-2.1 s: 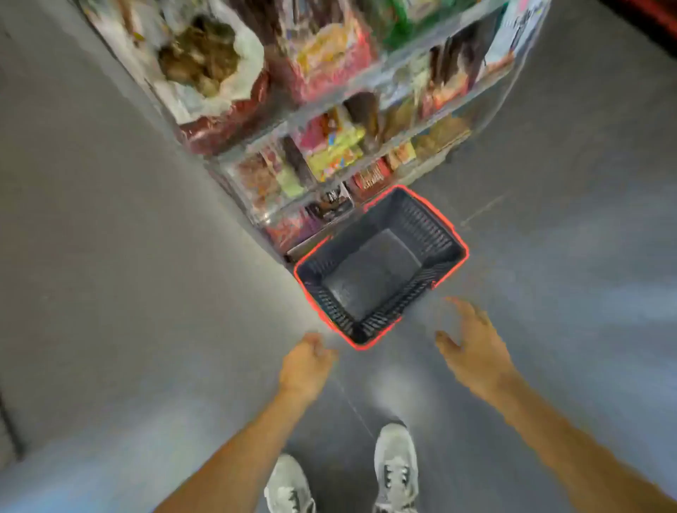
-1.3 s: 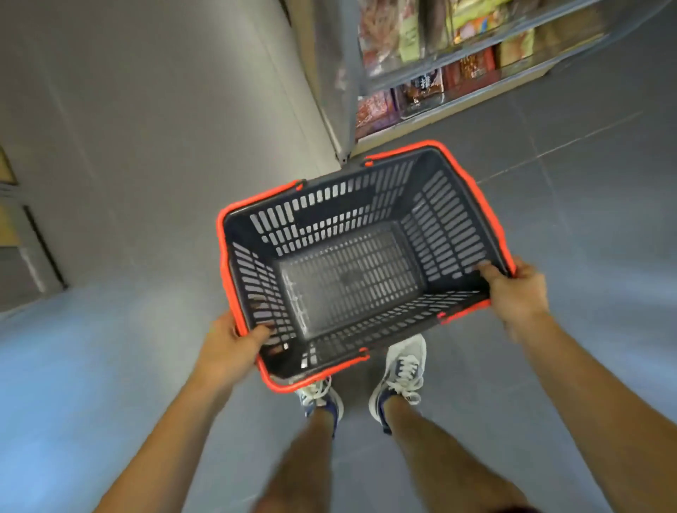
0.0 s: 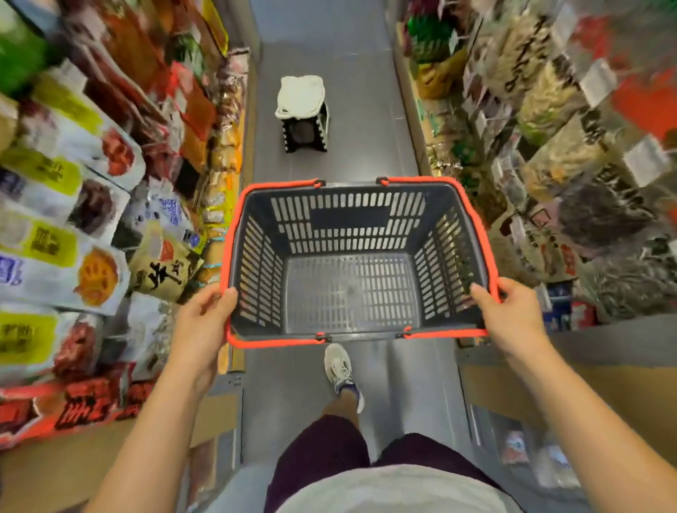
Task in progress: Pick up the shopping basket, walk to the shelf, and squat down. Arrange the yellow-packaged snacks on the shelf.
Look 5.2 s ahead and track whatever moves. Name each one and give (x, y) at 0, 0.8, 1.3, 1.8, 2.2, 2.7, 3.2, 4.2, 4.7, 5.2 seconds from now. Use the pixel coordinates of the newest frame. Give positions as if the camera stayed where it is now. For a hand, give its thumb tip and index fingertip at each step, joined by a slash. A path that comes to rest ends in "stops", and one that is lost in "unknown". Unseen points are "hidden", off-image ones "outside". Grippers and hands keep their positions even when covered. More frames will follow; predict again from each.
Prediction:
black shopping basket with orange handles: (355, 264) (322, 11) outside outside outside outside (363, 50) (371, 56) (378, 36) (378, 36)
left hand: (234, 290)/(245, 289) (240, 0)/outside outside outside outside outside (345, 26)/(349, 24) (347, 37)/(348, 35) outside (391, 23)/(395, 31)
right hand: (472, 285)/(468, 288) (398, 31)/(391, 36) outside outside outside outside (374, 63)/(375, 68) (378, 71)/(376, 68) (380, 33)/(383, 36) (398, 44)/(396, 48)

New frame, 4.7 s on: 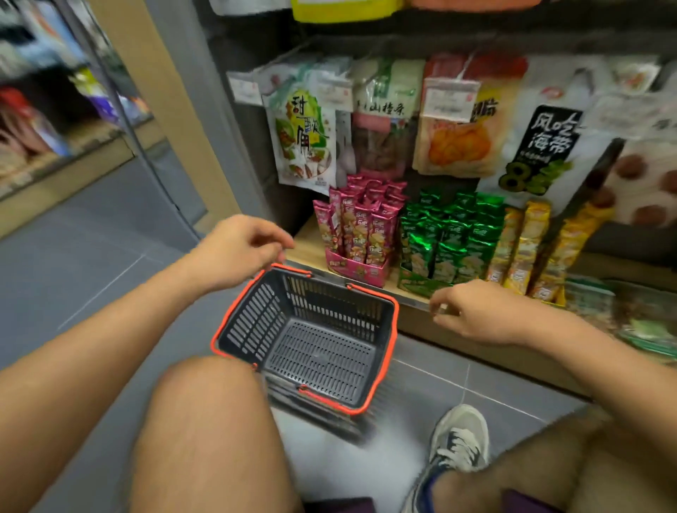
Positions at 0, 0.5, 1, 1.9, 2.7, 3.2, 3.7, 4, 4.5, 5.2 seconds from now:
long yellow snack pack: (550, 277) (550, 277) (567, 259) outside (635, 246) (633, 260) (600, 274) (602, 285) (665, 239) (670, 239)
left hand: (274, 245)/(293, 249) (533, 283)/(538, 288) (567, 251)/(581, 218) (670, 140)/outside (584, 183)/(602, 187) (604, 170)/(595, 178) (651, 226)/(627, 214) outside/(647, 254) (645, 265)/(618, 232) (659, 256)/(626, 228)
right hand: (431, 318)/(427, 313) outside (565, 284)/(585, 262) outside/(639, 238) (662, 265)/(654, 268) (657, 246)/(646, 273) (629, 245)/(602, 215) (648, 199)/(634, 200) outside outside

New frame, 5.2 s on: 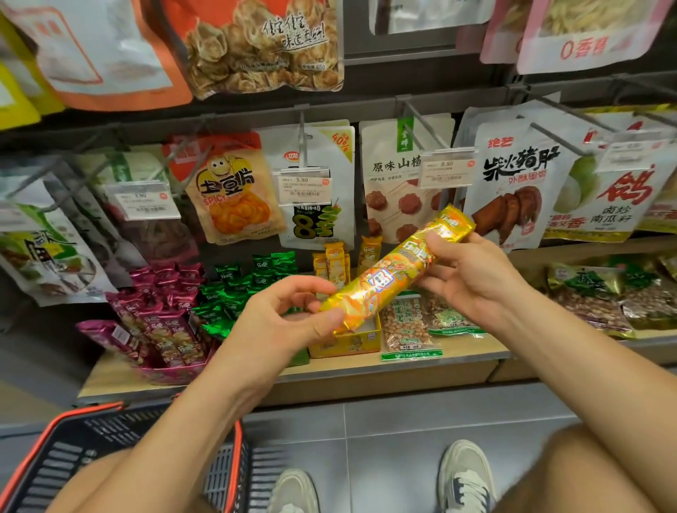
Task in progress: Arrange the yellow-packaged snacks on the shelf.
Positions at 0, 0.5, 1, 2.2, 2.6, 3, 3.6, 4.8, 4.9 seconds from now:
long yellow snack pack: (394, 273) (407, 293) (397, 313) (386, 284) (383, 284) (386, 277) (378, 288) (417, 284) (415, 274)
long yellow snack pack: (369, 255) (369, 255) (369, 255) (369, 255) (369, 255) (369, 255) (369, 255) (364, 283) (362, 283)
left hand: (355, 320)/(339, 290) (352, 356)/(351, 348) (369, 310)/(367, 283) (334, 227)/(337, 239) (323, 240)/(330, 244) (346, 248)/(341, 267) (343, 252)/(337, 260) (362, 269)/(367, 249) (359, 273)/(366, 256)
right hand: (421, 240)/(426, 226) (453, 212)/(441, 218) (403, 240)/(397, 237) (392, 275)/(396, 306) (396, 278)/(392, 309) (418, 300)/(407, 274) (405, 320)/(401, 302) (411, 252)/(418, 239) (411, 245)/(418, 228)

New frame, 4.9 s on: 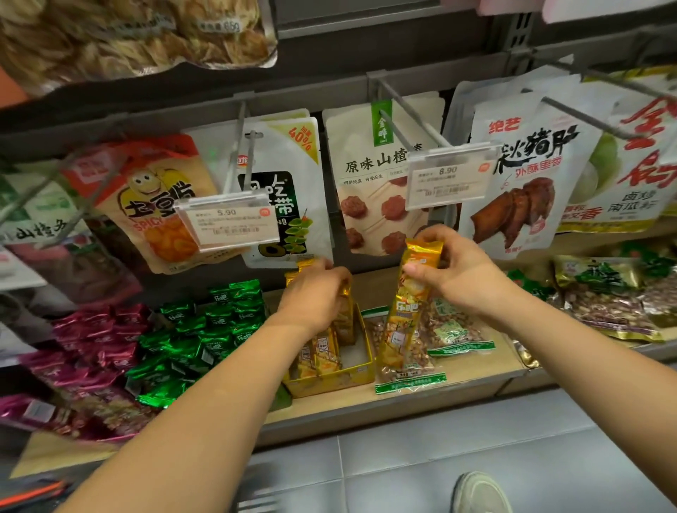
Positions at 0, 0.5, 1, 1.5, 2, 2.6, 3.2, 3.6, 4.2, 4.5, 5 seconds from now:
long yellow snack pack: (408, 305) (356, 293) (354, 278) (337, 292) stops
long yellow snack pack: (345, 312) (338, 335) (344, 339) (342, 360) (384, 394) (338, 353) (339, 397) (327, 404) (343, 458) (379, 362) (400, 312)
left hand: (340, 298)/(348, 276) (332, 335)/(345, 307) (330, 324)/(358, 286) (336, 346)/(331, 324) (230, 342)/(265, 328) (249, 367)/(260, 336) (129, 317)/(191, 323) (197, 335)/(225, 346) (375, 457)/(348, 408) (396, 464)/(357, 460) (355, 444)/(347, 424)
right hand: (401, 265)/(408, 243) (354, 268)/(354, 253) (348, 282)/(349, 259) (366, 338)/(333, 290) (292, 437)/(274, 375) (295, 428)/(295, 356) (279, 445)/(303, 431) (265, 438)/(308, 438) (304, 398)/(289, 361) (426, 254)/(401, 251) (446, 253)/(443, 244)

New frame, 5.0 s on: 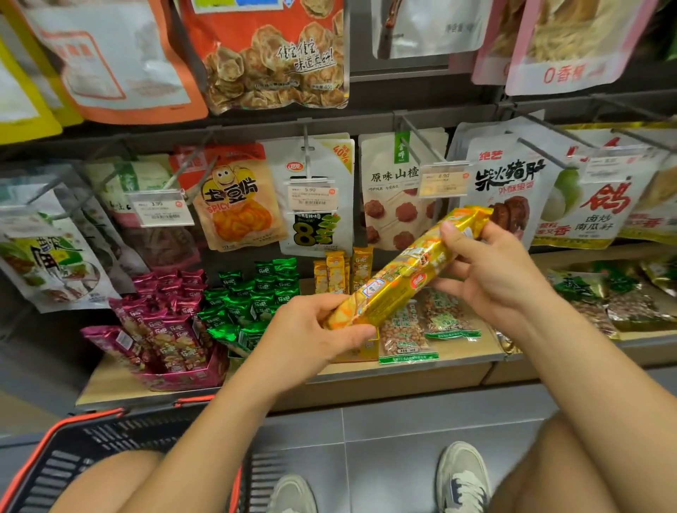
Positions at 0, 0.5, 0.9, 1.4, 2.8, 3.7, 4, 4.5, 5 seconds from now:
long yellow snack pack: (407, 273) (405, 269) (397, 278) (398, 290) (355, 278) (365, 291) (361, 291) (366, 293) (366, 294)
long yellow snack pack: (337, 275) (337, 275) (337, 275) (337, 275) (337, 275) (337, 275) (337, 275) (363, 229) (342, 261)
left hand: (378, 328)/(373, 322) (319, 282)/(322, 270) (328, 282)/(326, 297) (342, 348)/(344, 325) (343, 248)/(341, 233) (337, 267)/(344, 250) (341, 275)/(342, 245) (345, 283)/(346, 256) (336, 293)/(341, 272)
right hand: (439, 224)/(438, 221) (443, 231)/(456, 231) (444, 246)/(450, 241) (432, 237)/(428, 231) (363, 327)/(363, 303) (368, 267)/(364, 248) (362, 275)/(358, 243) (357, 276)/(363, 253) (370, 277)/(360, 253)

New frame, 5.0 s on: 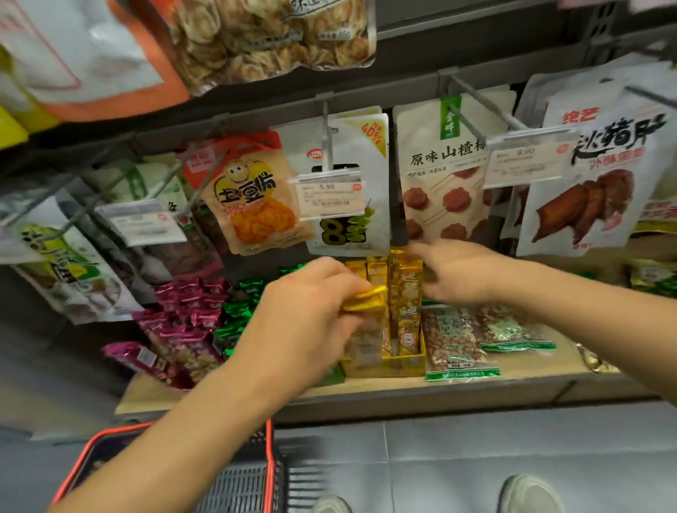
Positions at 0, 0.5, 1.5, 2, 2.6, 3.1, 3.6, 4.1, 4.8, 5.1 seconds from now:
long yellow snack pack: (408, 307) (385, 336) stops
long yellow snack pack: (365, 328) hidden hidden hidden hidden outside (479, 410) (374, 387) (329, 403) (281, 446)
left hand: (367, 320)/(374, 292) (285, 277)/(311, 272) (302, 289)/(304, 287) (243, 264)/(260, 262) (348, 303)/(348, 296) (458, 425)/(440, 389) (404, 434)/(391, 347) (283, 318)/(283, 279) (252, 300)/(256, 294) (221, 295)/(231, 286)
right hand: (412, 285)/(399, 255) (344, 370)/(325, 354) (350, 413)/(369, 340) (344, 424)/(315, 359) (354, 334)/(323, 326) (470, 231)/(432, 238) (542, 213)/(526, 205) (488, 269)/(490, 266) (469, 277)/(473, 247) (460, 311)/(465, 270)

